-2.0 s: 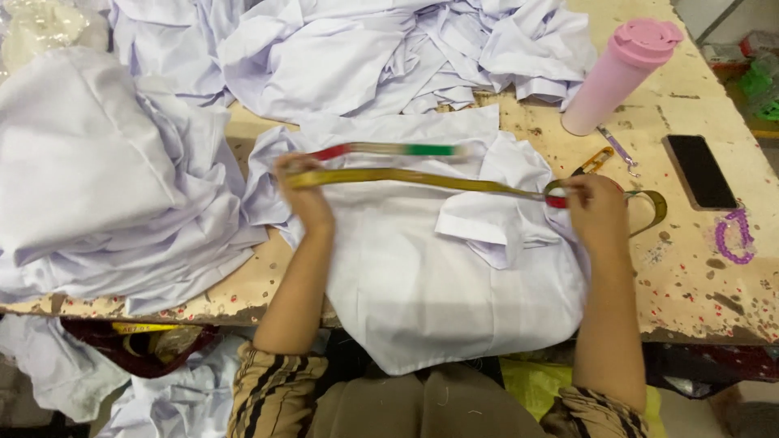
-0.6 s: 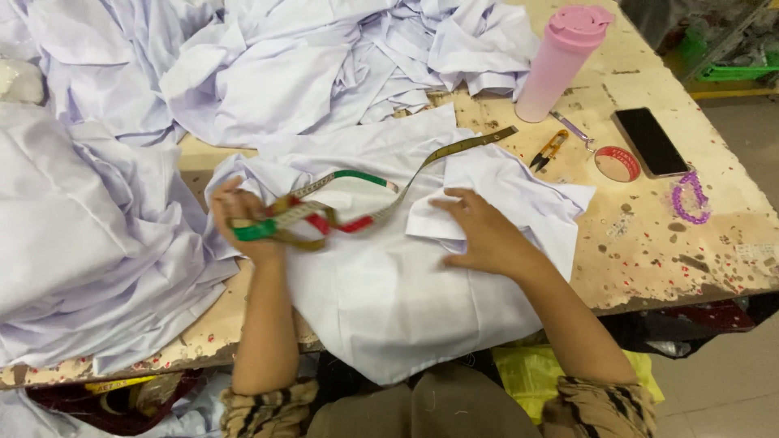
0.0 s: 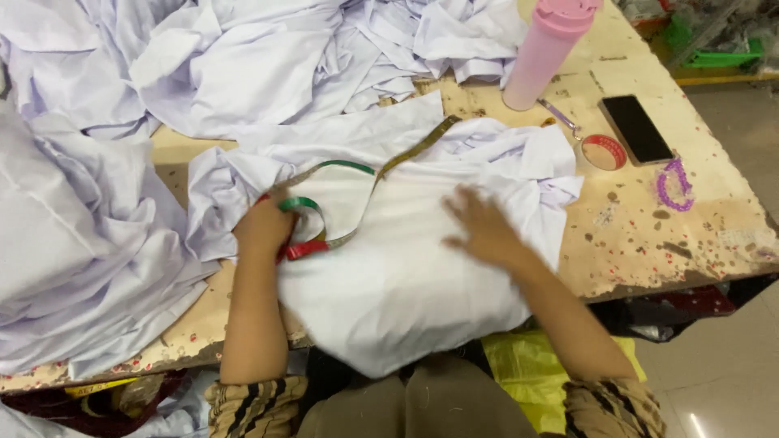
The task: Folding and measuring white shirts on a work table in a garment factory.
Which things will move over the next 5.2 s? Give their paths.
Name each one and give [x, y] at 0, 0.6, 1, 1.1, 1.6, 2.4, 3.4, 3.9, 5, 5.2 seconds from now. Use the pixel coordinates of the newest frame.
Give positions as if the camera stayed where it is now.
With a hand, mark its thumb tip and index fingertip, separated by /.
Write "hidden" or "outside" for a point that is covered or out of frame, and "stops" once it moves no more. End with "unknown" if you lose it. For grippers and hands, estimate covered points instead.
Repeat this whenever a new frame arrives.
multicolored measuring tape: [335, 213] [326, 208] [366, 185] [387, 207] [474, 185] [476, 182] [414, 250] [415, 243] [386, 247] [383, 249]
white collared shirt: [396, 237] [408, 236] [397, 246] [397, 246] [407, 233] [416, 231] [417, 224] [406, 214] [400, 218] [400, 218]
left hand: [286, 202]/[286, 189] [281, 208]/[272, 194] [359, 207]/[353, 181] [376, 225]/[376, 188] [261, 242]/[262, 238] [254, 259]/[233, 258] [361, 224]/[359, 215] [249, 218]/[241, 201] [243, 211]/[252, 198] [250, 209]/[250, 199]
right hand: [467, 217]/[472, 180] [541, 227]/[544, 208] [405, 231]/[421, 144] [387, 236]/[392, 156] [474, 177]/[474, 170] [479, 174]/[481, 169] [434, 180]/[424, 165] [430, 134]/[426, 122] [285, 209]/[288, 205] [284, 209]/[287, 204]

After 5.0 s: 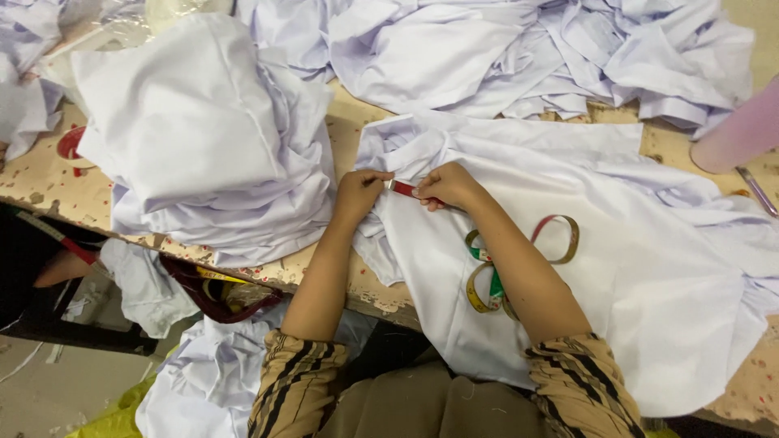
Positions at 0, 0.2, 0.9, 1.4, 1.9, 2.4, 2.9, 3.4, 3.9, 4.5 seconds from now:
multicolored measuring tape: [499, 268] [495, 268] [593, 268] [572, 256] [567, 253] [583, 261] [582, 250] [588, 248] [586, 248] [581, 248]
white collared shirt: [548, 249] [548, 249] [548, 249] [507, 248] [515, 251] [522, 249] stops
left hand: [381, 183]/[393, 175] [387, 184]/[390, 174] [379, 183]/[380, 177] [360, 184]/[361, 178] [356, 184]/[357, 180] [363, 187]/[363, 184] [355, 183]/[356, 179] [360, 182]/[361, 177] stops
right hand: [416, 195]/[419, 191] [416, 194]/[418, 191] [748, 293]/[749, 286] [720, 256]/[739, 222] [706, 240]/[734, 226] [732, 279]/[743, 292] [735, 265]/[741, 250] [731, 260]/[754, 256] [731, 263]/[755, 258] [732, 263]/[747, 251]

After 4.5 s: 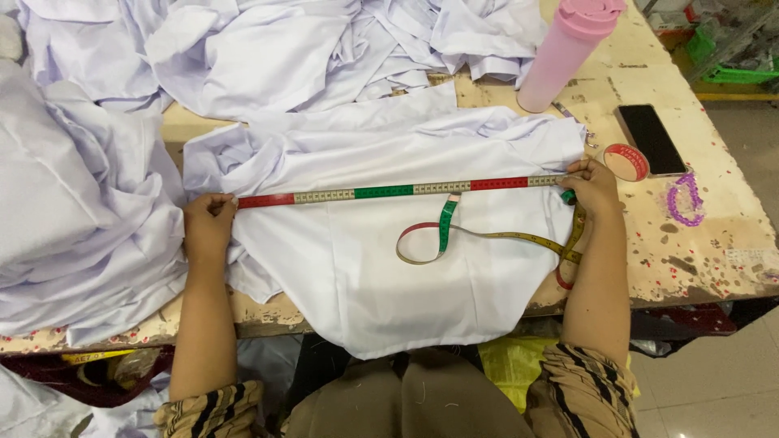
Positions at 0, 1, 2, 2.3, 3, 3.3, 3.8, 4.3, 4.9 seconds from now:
multicolored measuring tape: [444, 204] [408, 244] [571, 147] [662, 126] [622, 164] stops
white collared shirt: [389, 219] [389, 219] [389, 219] [394, 224] [393, 226] [404, 220] [366, 218] [383, 167] [391, 275]
left hand: [230, 202]/[230, 197] [407, 290]/[398, 207] [342, 233]/[337, 192] [277, 169]/[270, 147] [343, 269]/[335, 237] [332, 250]/[318, 247] [266, 208]/[214, 157] [189, 167]/[150, 118] [306, 250]/[290, 220]
right hand: [564, 181]/[570, 169] [421, 277]/[411, 271] [625, 130]/[620, 104] [704, 82]/[670, 86] [441, 153]/[443, 148] [348, 163]/[351, 160] [333, 162]/[328, 154] [539, 117]/[533, 98] [451, 232]/[448, 200]

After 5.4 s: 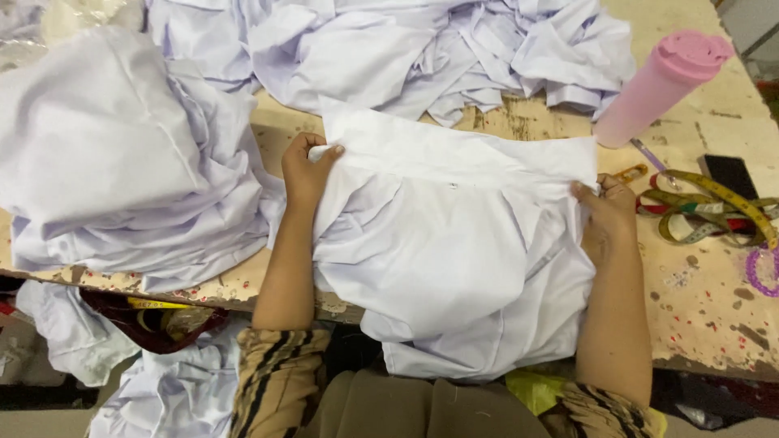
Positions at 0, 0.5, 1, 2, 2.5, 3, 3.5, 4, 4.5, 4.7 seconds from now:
white collared shirt: [453, 243] [458, 247] [447, 267] [445, 268] [422, 267] [355, 208] [394, 247] [390, 243] [392, 245] [385, 253]
left hand: [339, 147]/[325, 143] [318, 148]/[317, 144] [333, 192]/[336, 177] [317, 173]/[325, 170] [418, 173]/[423, 173] [367, 52]/[361, 35] [395, 185]/[401, 174] [397, 188]/[408, 179] [448, 299]/[455, 294] [440, 257]/[443, 256]
right hand: [570, 185]/[577, 179] [614, 188]/[620, 171] [586, 226]/[579, 205] [605, 209]/[602, 194] [435, 191]/[444, 188] [417, 218]/[417, 171] [495, 216]/[522, 185] [454, 222]/[468, 169] [496, 209]/[487, 207] [478, 269]/[474, 192]

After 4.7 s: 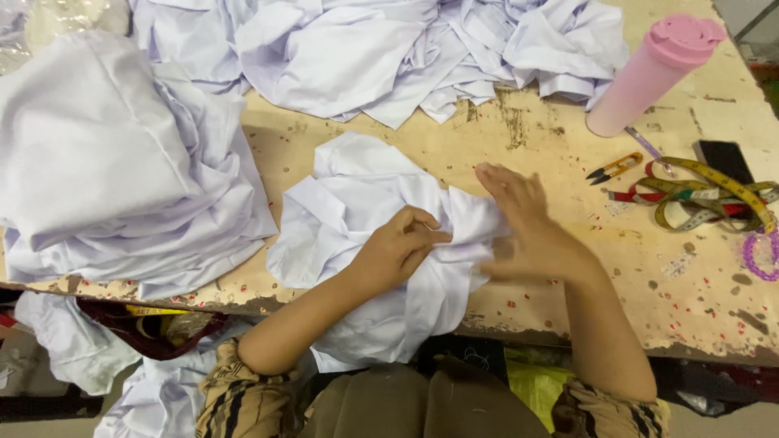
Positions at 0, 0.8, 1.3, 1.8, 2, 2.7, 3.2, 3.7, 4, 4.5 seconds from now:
white collared shirt: [383, 249] [472, 241] [446, 195] [437, 207] [436, 208] [432, 213] [433, 211] [450, 223] [447, 216] [443, 219]
left hand: [438, 251]/[441, 250] [422, 279]/[435, 244] [330, 185]/[336, 170] [345, 170]/[342, 151] [333, 182]/[331, 172] [334, 210]/[338, 198] [321, 166]/[335, 148] [316, 209]/[317, 200] [311, 170]/[293, 175] [342, 209]/[333, 206]
right hand: [476, 262]/[469, 186] [562, 162]/[571, 164] [578, 163]/[585, 167] [590, 160]/[590, 169] [595, 154]/[594, 168] [586, 157]/[584, 164] [583, 160]/[583, 161] [616, 156]/[617, 155] [613, 147]/[613, 151] [595, 161]/[597, 160]

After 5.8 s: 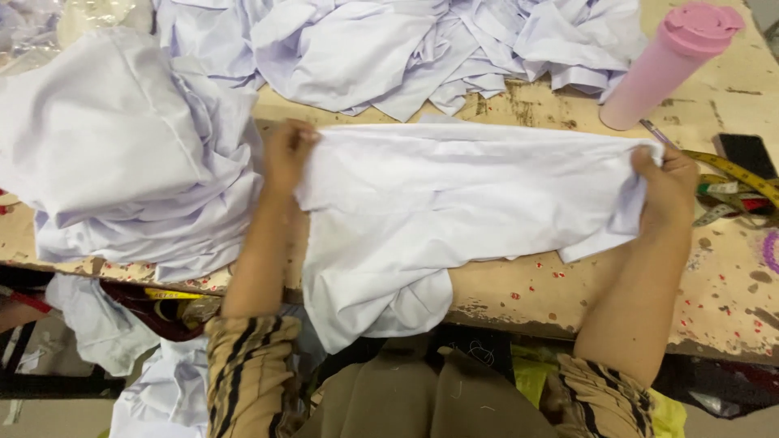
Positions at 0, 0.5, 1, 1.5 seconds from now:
white collared shirt: [450, 207] [453, 216] [452, 225] [456, 214]
left hand: [317, 142]/[317, 138] [303, 148]/[308, 136] [315, 217]/[320, 211] [393, 174]/[387, 130]
right hand: [633, 151]/[635, 148] [661, 161]/[667, 158] [644, 212]/[637, 208] [416, 169]/[420, 133]

